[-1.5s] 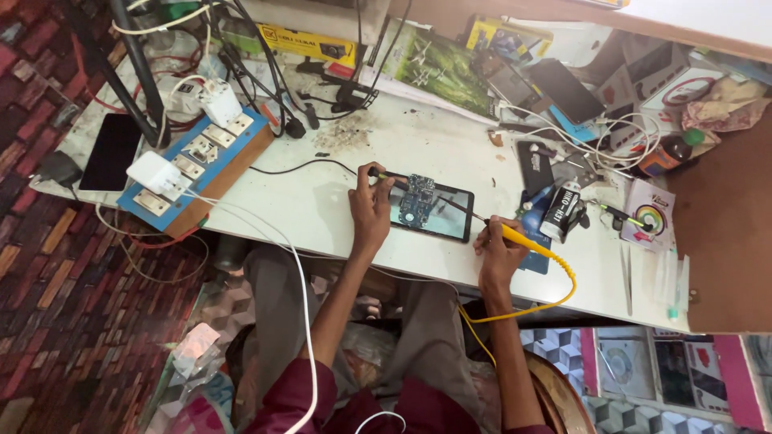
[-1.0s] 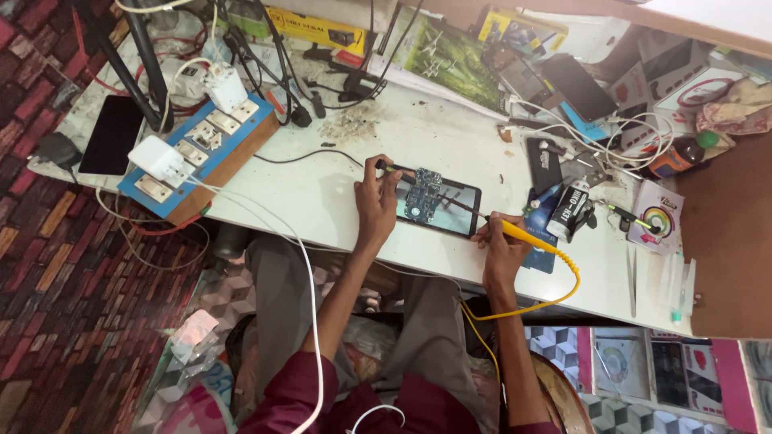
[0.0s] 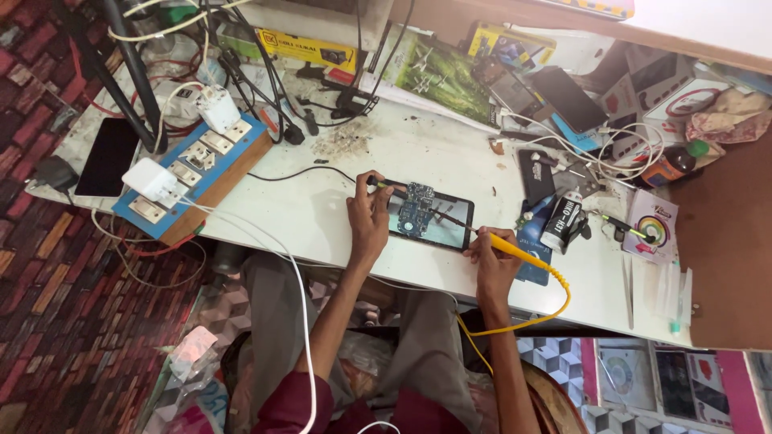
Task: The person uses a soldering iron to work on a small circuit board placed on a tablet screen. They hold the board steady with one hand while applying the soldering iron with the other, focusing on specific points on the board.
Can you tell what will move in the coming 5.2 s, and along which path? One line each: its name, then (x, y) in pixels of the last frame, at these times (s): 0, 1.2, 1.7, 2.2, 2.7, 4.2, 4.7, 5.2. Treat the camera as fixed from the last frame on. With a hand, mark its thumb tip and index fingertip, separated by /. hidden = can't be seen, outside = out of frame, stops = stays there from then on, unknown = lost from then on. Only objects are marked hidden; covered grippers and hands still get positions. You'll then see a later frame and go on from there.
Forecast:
right hand: (483, 230)/(483, 234) (490, 227)/(494, 222) (491, 228)/(485, 228) (486, 228)/(481, 231) (482, 228)/(478, 232) stops

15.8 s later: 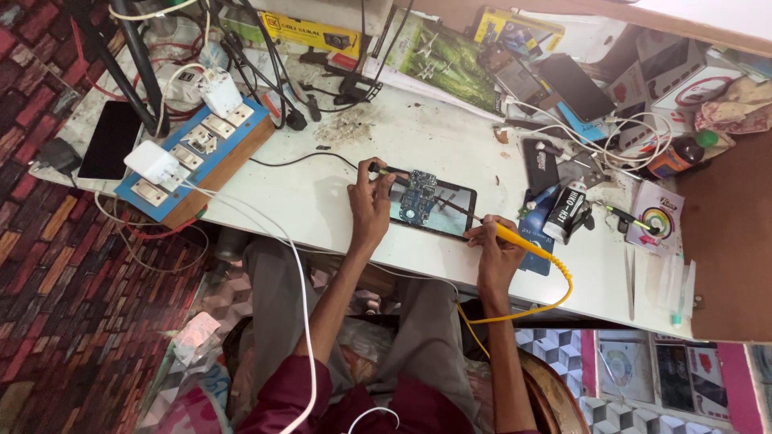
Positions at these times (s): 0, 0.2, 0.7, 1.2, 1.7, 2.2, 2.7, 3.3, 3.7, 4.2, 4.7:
right hand: (488, 218)/(484, 219) (488, 218)/(483, 218) (489, 219)/(485, 220) (485, 218)/(483, 219) (487, 216)/(482, 217) (480, 214)/(478, 213) (497, 210)/(493, 208) (483, 202)/(482, 205) stops

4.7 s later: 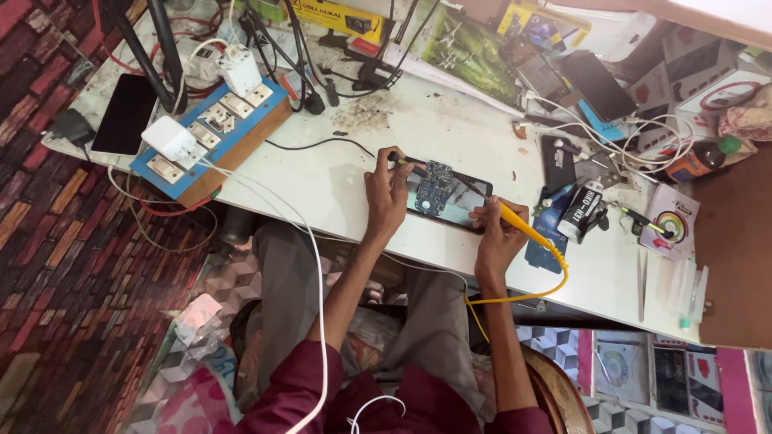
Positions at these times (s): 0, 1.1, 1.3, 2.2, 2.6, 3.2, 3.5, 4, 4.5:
yellow soldering iron: (508, 213) (511, 218) (511, 219) (510, 214) (513, 214) (526, 219) (529, 228) (516, 224) (515, 227)
right hand: (495, 199)/(496, 203) (499, 202)/(499, 206) (498, 202)/(496, 206) (495, 198)/(495, 202) (500, 197)/(499, 201) (517, 202)/(510, 198) (521, 203)/(514, 213) (504, 202)/(505, 214) (504, 206)/(505, 218)

